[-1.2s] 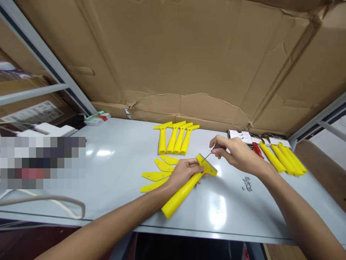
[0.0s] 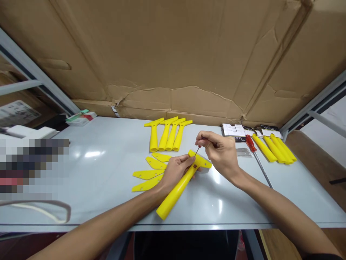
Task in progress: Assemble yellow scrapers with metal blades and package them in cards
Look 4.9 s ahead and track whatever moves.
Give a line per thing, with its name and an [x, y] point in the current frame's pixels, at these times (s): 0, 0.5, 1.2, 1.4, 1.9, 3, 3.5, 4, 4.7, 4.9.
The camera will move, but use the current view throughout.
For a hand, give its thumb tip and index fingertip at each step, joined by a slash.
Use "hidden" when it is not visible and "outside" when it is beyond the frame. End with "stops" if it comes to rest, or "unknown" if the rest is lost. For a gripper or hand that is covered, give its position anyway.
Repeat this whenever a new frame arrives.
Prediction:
yellow scraper with blade: [183, 185] [184, 181] [182, 186] [182, 185] [181, 182] [187, 144] [187, 132] [191, 131] stops
small red-handled screwdriver: [200, 146] [224, 131] [259, 149] stops
black and white packaging card: [234, 131] [234, 131] [234, 131] [234, 131] [232, 130] [215, 151] [217, 139] [221, 136] [216, 143] [215, 144]
left hand: [200, 157]/[196, 166] [200, 154]/[194, 161] [200, 158]/[196, 160] [200, 158]/[197, 160] [198, 156]/[195, 157] [164, 133]/[165, 134] [164, 134]/[165, 131] [166, 134]/[166, 133] [167, 131]/[163, 138] [167, 130]/[163, 136]
right hand: [204, 140]/[197, 146] [224, 117]/[221, 111] [257, 140]/[254, 138] [243, 136]/[240, 129] [235, 138]/[238, 132] [221, 150]/[224, 160] [221, 144]/[217, 150] [226, 141]/[219, 147] [220, 148]/[221, 133] [220, 148]/[221, 133]

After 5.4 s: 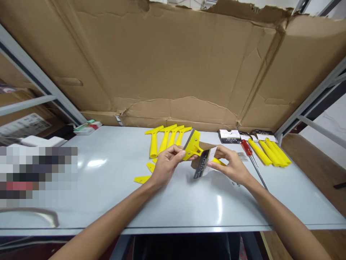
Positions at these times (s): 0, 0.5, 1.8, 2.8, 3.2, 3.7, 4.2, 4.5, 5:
yellow scraper with blade: [201, 152] [218, 175] [268, 153] [264, 149] stops
black and white packaging card: [204, 162] [201, 158] [256, 137] [253, 134] stops
yellow scraper handle: [154, 142] [154, 142] [154, 142] [156, 139] [146, 133] [173, 142] [173, 153] [181, 178] [182, 185]
metal scraper blade: hidden hidden hidden hidden hidden [231, 155] [231, 141] [220, 148] [209, 157]
left hand: [188, 153]/[185, 158] [193, 161]/[197, 159] [191, 157]/[191, 151] [162, 139]/[160, 135] [151, 133]/[147, 128] [176, 147]/[188, 135] [183, 153]/[191, 146] [198, 161]/[197, 158] [203, 168]/[199, 169]
right hand: [207, 165]/[207, 153] [208, 161]/[214, 140] [257, 141]/[255, 135] [236, 141]/[232, 137] [231, 148]/[227, 145] [234, 156]/[233, 156] [234, 142]/[233, 143] [222, 147]/[222, 149] [209, 158]/[210, 161]

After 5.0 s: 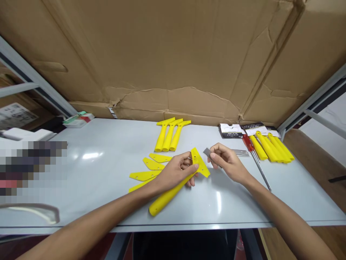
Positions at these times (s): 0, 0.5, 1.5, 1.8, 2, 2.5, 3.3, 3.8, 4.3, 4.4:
yellow scraper handle: [180, 185] [179, 184] [180, 186] [179, 186] [178, 189] [176, 192] [182, 194] stops
metal scraper blade: [209, 154] [215, 154] [223, 152] [211, 157] [206, 166] [205, 166] [208, 169] [203, 168] stops
left hand: [203, 165]/[199, 166] [204, 167]/[200, 167] [205, 174]/[200, 168] [205, 175]/[201, 168] [204, 177]/[202, 169] [203, 179]/[201, 173] [196, 183]/[207, 178] [196, 183]/[202, 181] [198, 182]/[206, 181] [197, 182]/[205, 181]
right hand: [210, 155]/[211, 158] [216, 146]/[217, 149] [223, 154]/[229, 152] [211, 160]/[214, 157] [202, 166]/[204, 161] [201, 165]/[201, 158] [201, 165]/[201, 160] [201, 167]/[203, 163] [205, 162]/[206, 164] [212, 152]/[211, 154]

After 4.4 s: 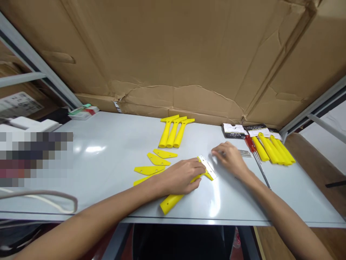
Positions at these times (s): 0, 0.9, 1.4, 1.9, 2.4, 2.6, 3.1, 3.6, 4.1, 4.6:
metal scraper blade: [207, 167] [204, 163] [204, 163] [209, 156] [209, 157] [203, 160] [199, 163] [197, 161] [197, 160] [208, 159]
yellow clamp plate: [165, 154] [168, 154] [181, 150] [188, 152] [192, 150] [190, 151] [189, 157] [188, 160] [188, 159] hidden
left hand: [201, 179]/[208, 178] [171, 154]/[175, 155] [184, 153]/[193, 151] [192, 155]/[198, 156] [193, 153]/[196, 150] [188, 152]/[194, 152] [193, 162]/[192, 158] [194, 164]/[192, 160] [193, 164]/[192, 160] [202, 195]/[202, 175]
right hand: [215, 150]/[213, 152] [227, 144]/[222, 144] [215, 153]/[210, 153] [211, 160]/[208, 158] [215, 161]/[214, 158] [205, 163]/[206, 161] [201, 165]/[195, 165] [200, 175]/[198, 165] [200, 173]/[199, 163] [217, 162]/[214, 161]

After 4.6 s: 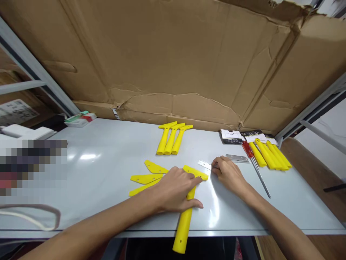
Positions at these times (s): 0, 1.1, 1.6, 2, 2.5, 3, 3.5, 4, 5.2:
yellow scraper handle: [188, 202] [190, 173] [194, 171] [193, 172] [184, 178] [185, 180] [185, 185] [184, 190] [178, 185]
metal scraper blade: [207, 166] [210, 155] [211, 160] [210, 159] [207, 161] [207, 162] [204, 162] [203, 165] [203, 168]
yellow clamp plate: hidden [190, 179] [188, 184] [190, 172] [189, 149] [190, 151] [190, 155] [198, 162] [198, 167]
left hand: [201, 204]/[201, 182] [192, 173]/[200, 163] [191, 173]/[200, 167] [186, 169]/[204, 156] [191, 153]/[193, 164] [196, 156]/[199, 148] [196, 158]/[195, 156] [201, 161]/[200, 144] [203, 170]/[197, 146]
right hand: [216, 169]/[213, 168] [210, 162]/[218, 166] [211, 165]/[213, 172] [211, 165]/[212, 170] [205, 168]/[207, 172] [206, 167]/[206, 172] [205, 169]/[202, 171] [204, 171]/[197, 160] [204, 169]/[202, 172]

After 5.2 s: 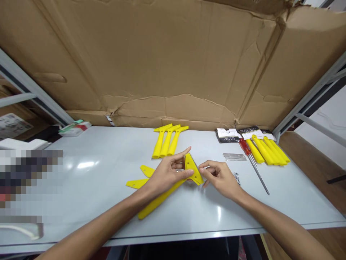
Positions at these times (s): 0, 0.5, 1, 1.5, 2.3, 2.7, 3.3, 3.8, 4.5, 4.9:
yellow scraper handle: [170, 189] [172, 189] [172, 189] [171, 188] [172, 187] [174, 187] [176, 184] [182, 192] stops
metal scraper blade: [198, 169] [199, 172] [199, 172] [198, 168] [200, 168] [200, 166] [203, 174] [209, 185] stops
yellow clamp plate: [192, 169] [194, 174] [194, 174] [194, 172] [195, 170] [195, 168] [198, 176] [202, 186] stops
left hand: [197, 171]/[192, 148] [198, 176]/[198, 175] [197, 176]/[196, 177] [198, 173]/[197, 177] [199, 173]/[197, 175] [199, 171]/[195, 179] [198, 177]/[198, 184] [203, 188]/[197, 172] [200, 187]/[196, 176] [201, 187]/[197, 176]
right hand: [199, 170]/[197, 173] [200, 176]/[201, 179] [200, 175]/[201, 179] [196, 178]/[200, 177] [204, 165]/[202, 168] [237, 170]/[236, 171] [221, 160]/[221, 162] [203, 177]/[200, 175] [206, 169]/[199, 165] [201, 176]/[198, 166]

